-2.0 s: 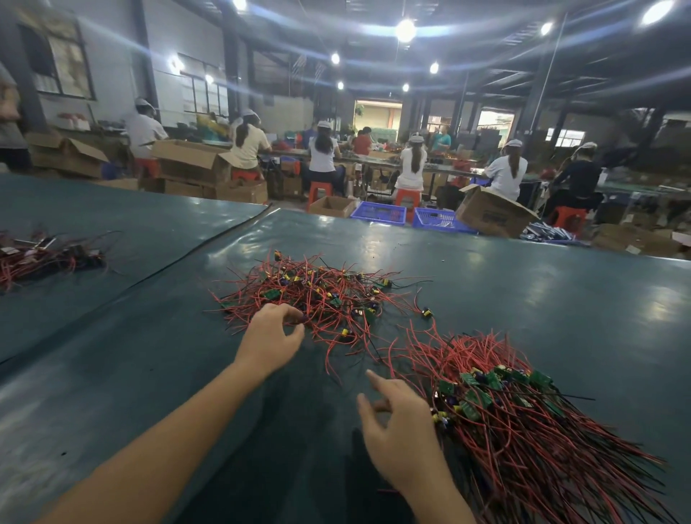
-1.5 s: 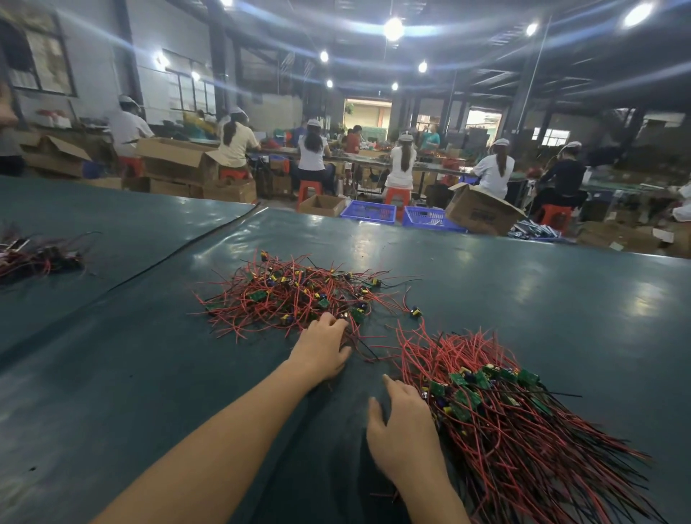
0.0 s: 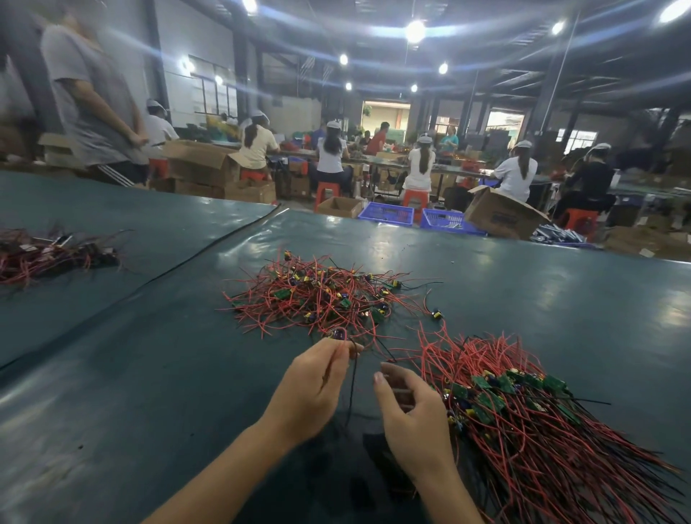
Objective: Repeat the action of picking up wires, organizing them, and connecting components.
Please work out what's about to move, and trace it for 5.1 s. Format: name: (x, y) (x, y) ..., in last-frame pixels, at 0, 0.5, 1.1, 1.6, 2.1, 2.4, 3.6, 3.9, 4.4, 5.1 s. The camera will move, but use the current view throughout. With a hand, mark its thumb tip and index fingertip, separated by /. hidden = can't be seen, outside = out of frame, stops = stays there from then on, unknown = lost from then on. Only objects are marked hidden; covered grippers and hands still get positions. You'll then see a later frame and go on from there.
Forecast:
small circuit module with red and black wires: (339, 335) (371, 375) (321, 359) (363, 382) (368, 380) (378, 387) (335, 348) (363, 389) (385, 395) (372, 379)
left hand: (346, 344)/(359, 353) (372, 400)/(373, 391) (321, 335)/(329, 352) (353, 351)/(376, 371) (373, 365)/(381, 387) (377, 385)/(382, 387) (336, 344)/(341, 352) (377, 382)/(376, 363) (399, 430)/(395, 419) (376, 371)/(384, 390)
right hand: (376, 373)/(374, 365) (374, 380)/(367, 380) (361, 380)/(360, 378) (386, 363)/(362, 377) (380, 363)/(365, 367) (389, 367)/(375, 370) (439, 353)/(396, 353) (383, 366)/(363, 389) (400, 362)/(391, 374) (394, 363)/(385, 376)

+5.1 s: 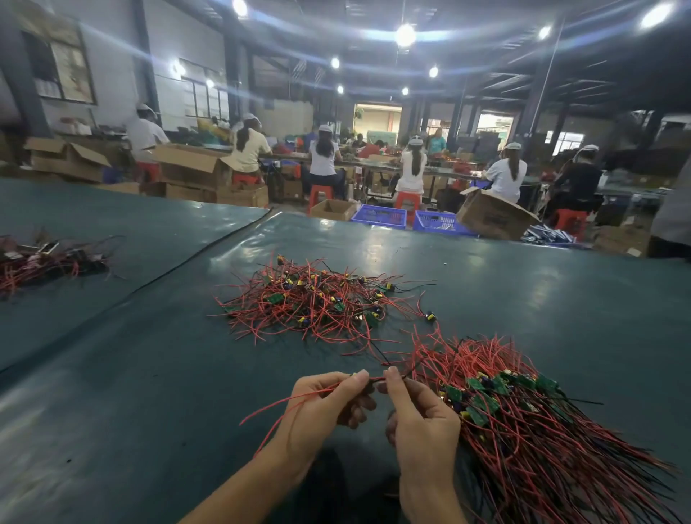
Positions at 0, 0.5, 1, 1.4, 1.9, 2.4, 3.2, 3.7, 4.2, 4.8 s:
small circuit module with red and black wires: (366, 384) (362, 377) (366, 383) (358, 378) (384, 369) (417, 419) hidden hidden hidden hidden
small circuit module with red and black wires: (302, 320) (302, 320) (302, 320) (302, 320) (302, 320) (302, 320) hidden hidden (314, 336) (377, 388)
left hand: (370, 376)/(379, 394) (369, 371)/(373, 392) (382, 385)/(379, 403) (381, 379)/(374, 393) (364, 401)/(388, 373) (363, 402)/(384, 398) (309, 341)/(308, 317) (309, 326)/(304, 316) (320, 339)/(317, 325) (376, 398)/(387, 348)
right hand: (388, 367)/(379, 380) (431, 358)/(428, 367) (403, 363)/(392, 374) (441, 356)/(432, 364) (381, 372)/(381, 370) (402, 402)/(406, 399) (384, 394)/(389, 377) (368, 399)/(369, 383) (369, 400)/(370, 384) (390, 368)/(373, 379)

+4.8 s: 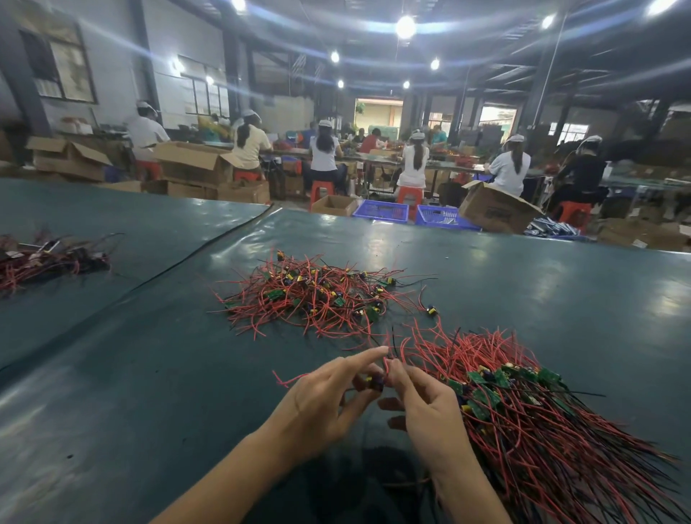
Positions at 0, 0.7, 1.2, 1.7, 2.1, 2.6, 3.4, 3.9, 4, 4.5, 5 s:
small circuit module with red and black wires: (374, 381) (394, 370) (375, 375) (373, 376) (355, 357) (322, 334) (380, 422) (371, 393) (375, 398) (381, 424) (431, 434)
left hand: (376, 391)/(386, 341) (393, 401)/(383, 413) (366, 354)/(385, 373) (393, 377)/(392, 393) (378, 355)/(369, 375) (327, 324)/(340, 347) (391, 420)/(382, 434) (382, 378)/(384, 409) (384, 386)/(380, 414) (396, 415)/(382, 439) (406, 389)/(388, 393)
right hand: (389, 362)/(372, 373) (402, 364)/(399, 370) (405, 363)/(407, 377) (390, 367)/(390, 388) (450, 351)/(440, 360) (396, 377)/(388, 361) (434, 359)/(423, 363) (375, 374)/(367, 398) (376, 376)/(377, 397) (439, 361)/(444, 367) (418, 357)/(414, 362)

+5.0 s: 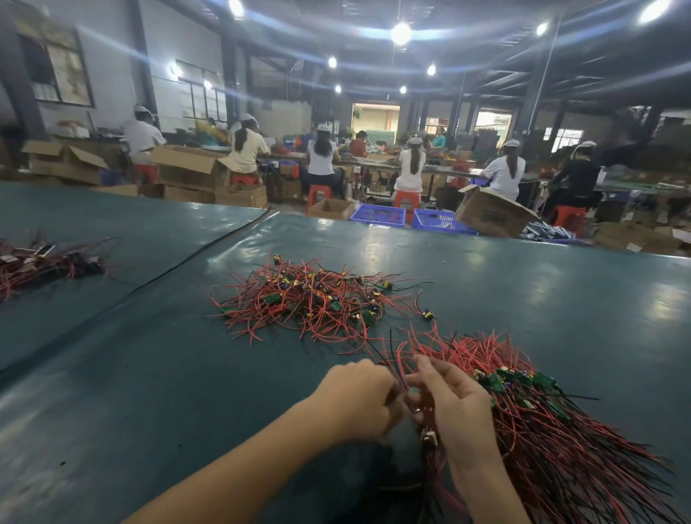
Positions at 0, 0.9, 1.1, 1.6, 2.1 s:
small circuit module with red and black wires: hidden (318, 311) (318, 303) (315, 282) (308, 323)
left hand: (403, 393)/(385, 397) (325, 309)/(321, 317) (324, 303)/(322, 314) (307, 271)/(316, 276) (310, 339)/(312, 336)
right hand: (415, 360)/(411, 365) (383, 382)/(379, 384) (382, 383)/(378, 386) (382, 385)/(379, 387) (378, 390)/(374, 392)

